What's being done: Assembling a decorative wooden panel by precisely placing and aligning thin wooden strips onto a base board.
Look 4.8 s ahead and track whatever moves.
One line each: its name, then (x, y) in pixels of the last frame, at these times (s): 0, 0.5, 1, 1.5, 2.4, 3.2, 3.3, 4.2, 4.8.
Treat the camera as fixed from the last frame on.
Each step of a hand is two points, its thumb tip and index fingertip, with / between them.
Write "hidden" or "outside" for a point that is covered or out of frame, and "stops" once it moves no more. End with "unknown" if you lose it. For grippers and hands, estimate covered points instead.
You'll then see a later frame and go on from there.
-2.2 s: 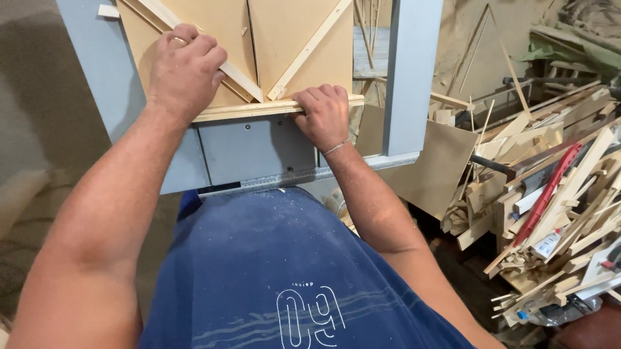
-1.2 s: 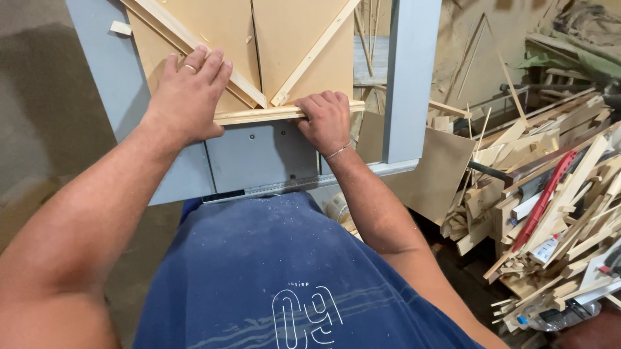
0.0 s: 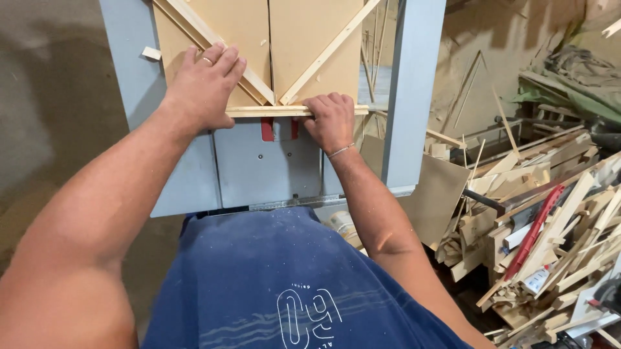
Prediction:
wooden miter sled: (270, 47) (269, 37) (270, 96) (263, 75) (273, 78) (277, 69) stops
long mitered wooden strip: (199, 25) (201, 16) (184, 86) (128, 41) outside (305, 79) (324, 73) (371, 208) (164, 194)
left hand: (230, 124)/(242, 60) (228, 112)/(242, 48) (250, 183)/(250, 134) (215, 126)/(217, 119) (213, 181)/(211, 169) (243, 258)/(244, 251) (237, 241)/(236, 232) (217, 197)/(210, 181) (223, 293)/(218, 290)
right hand: (310, 116)/(303, 107) (301, 105)/(305, 98) (294, 180)/(305, 167) (287, 184)/(289, 167) (338, 149)/(355, 141) (322, 219)/(324, 223) (336, 214)/(338, 215) (359, 259)/(358, 261) (324, 270)/(325, 268)

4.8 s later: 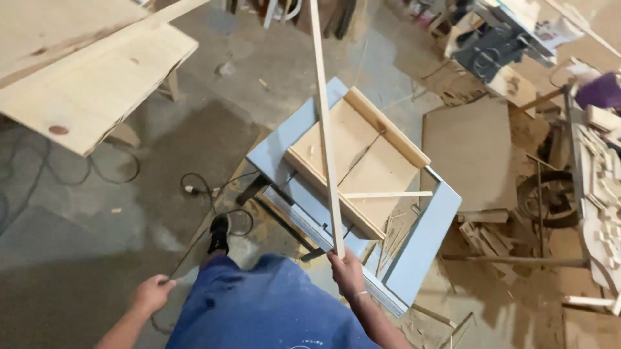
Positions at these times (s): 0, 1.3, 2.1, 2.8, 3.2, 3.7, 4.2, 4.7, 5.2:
long mitered wooden strip: (324, 111) (157, 63) (39, 29) (108, 49) (169, 86) (90, 57) (101, 64) outside outside
short mitered wooden strip: hidden (14, 55) (14, 55) (14, 55) (14, 55) (14, 55) (14, 55) (14, 55) (59, 40)
short mitered wooden strip: hidden (10, 46) (10, 46) (10, 46) (10, 46) (10, 46) (10, 46) (10, 46) (64, 36)
left hand: (176, 279)/(169, 279) (172, 68)/(180, 81) (111, 66)/(121, 64) (50, 15)/(77, 40) (84, 50)/(79, 61) (47, 47)/(93, 62) (147, 82)/(161, 105) outside outside
right hand: (330, 253)/(327, 257) (279, 189)/(273, 197) (286, 181)/(296, 187) (346, 164)/(349, 162) (334, 160)/(341, 156) (307, 178)/(311, 165) (279, 194)/(280, 196) (217, 151)/(226, 152) (173, 126)/(179, 130)

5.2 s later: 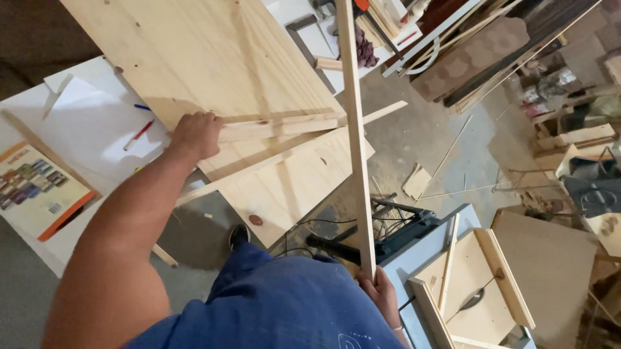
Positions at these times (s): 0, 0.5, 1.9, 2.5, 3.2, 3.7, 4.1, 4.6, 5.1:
long mitered wooden strip: (355, 116) (362, 97) (163, 116) (104, 143) (136, 137) (162, 150) (181, 152) (171, 144) (170, 143)
long mitered wooden strip: (267, 163) (267, 163) (267, 163) (286, 157) (447, 158) (463, 152) (476, 148) (492, 142) (367, 119)
short mitered wooden strip: (272, 131) (256, 112) stops
short mitered wooden strip: (272, 121) (262, 94) stops
left hand: (214, 141)/(218, 128) (184, 157)/(162, 144) (228, 170)/(208, 164) (168, 217)/(168, 227) (195, 210)/(178, 214) (206, 194)/(212, 196) (229, 182)/(222, 188) (231, 189)/(225, 192) (236, 190)/(229, 196)
right hand: (361, 274)/(361, 274) (359, 259)/(358, 259) (273, 185)/(271, 175) (312, 147)/(316, 146) (514, 138)/(535, 131) unknown

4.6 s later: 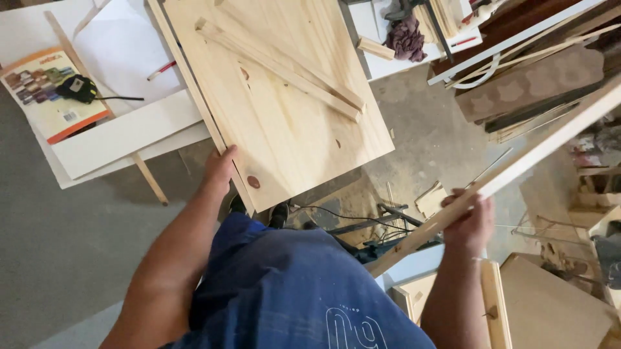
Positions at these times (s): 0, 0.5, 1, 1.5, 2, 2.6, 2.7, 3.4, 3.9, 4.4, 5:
long mitered wooden strip: (190, 82) (188, 79) (184, 47) (196, 52) (195, 51) (195, 51) (195, 46) (191, 52) (161, 31) (168, 44) (172, 76)
long mitered wooden strip: (524, 163) (396, 109) (383, 58) (359, 10) (363, 10) (362, 30) (363, 30) (366, 26) (349, 20) (346, 31) (346, 40)
left hand: (238, 144)/(232, 147) (240, 145)/(234, 151) (235, 161)/(239, 164) (242, 170)/(243, 176) (245, 183)/(242, 185) (247, 181)/(241, 183) (247, 181)/(242, 182) (243, 172)/(246, 187) (235, 180)/(234, 191) (221, 177)/(232, 191) (225, 178)/(221, 185)
right hand: (477, 196)/(476, 185) (382, 202)/(381, 195) (390, 136)/(389, 123) (376, 90)/(378, 78) (380, 82)/(379, 64) (386, 103)/(378, 99) (391, 114)/(382, 112) (383, 117)/(385, 106) (371, 115)/(376, 109) (379, 112)/(370, 111) (371, 116)/(368, 108)

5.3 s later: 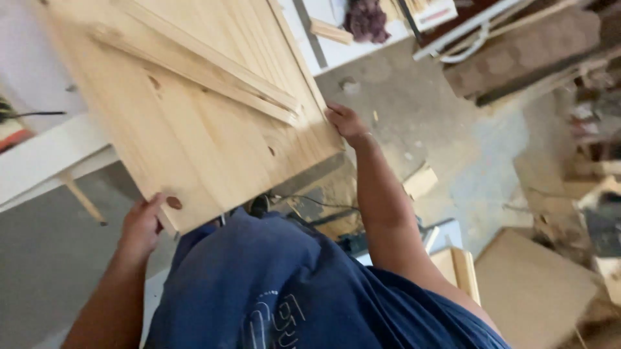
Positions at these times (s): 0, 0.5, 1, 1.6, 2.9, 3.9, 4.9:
long mitered wooden strip: (92, 107) (115, 136) (114, 143) (74, 107) (96, 176) (9, 151) (9, 151)
long mitered wooden strip: (303, 68) (312, 95) (311, 101) (285, 52) (264, 167) stops
short mitered wooden strip: (194, 76) (194, 76) (194, 76) (194, 76) (194, 76) (194, 76) (136, 151)
left hand: (164, 193)/(165, 195) (161, 193)/(168, 194) (160, 193)/(159, 193) (164, 190)/(157, 193) (169, 193)/(169, 195) (138, 205)/(143, 209) (119, 216)/(129, 197)
right hand: (324, 110)/(324, 102) (328, 116)/(321, 108) (328, 115)/(320, 107) (320, 119)/(323, 105) (263, 233)/(263, 228) (255, 169)/(260, 145) (165, 229)/(173, 187)

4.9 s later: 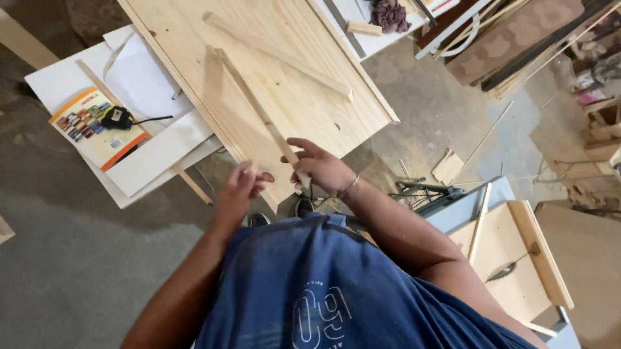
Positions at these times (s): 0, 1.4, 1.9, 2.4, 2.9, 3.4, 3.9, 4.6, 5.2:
long mitered wooden strip: (189, 92) (189, 92) (189, 92) (189, 92) (189, 92) (189, 92) (235, 144) (233, 136) (228, 132)
short mitered wooden strip: (262, 114) (257, 129) (255, 133) (231, 144) (265, 158) (342, 150) (350, 172) (342, 160) (340, 154)
left hand: (249, 171)/(248, 161) (237, 138)/(243, 136) (234, 141)/(224, 128) (212, 157)/(209, 148) (215, 202)/(235, 171) (241, 201)/(249, 195) (259, 189)/(256, 190) (265, 188)/(260, 188) (258, 189)/(253, 189)
right hand: (296, 167)/(289, 141) (272, 176)/(282, 151) (267, 171)/(276, 157) (244, 202)/(240, 192) (273, 153)/(266, 148) (330, 153)/(330, 150) (344, 178)/(344, 178) (334, 169)/(333, 171) (330, 165)/(328, 169)

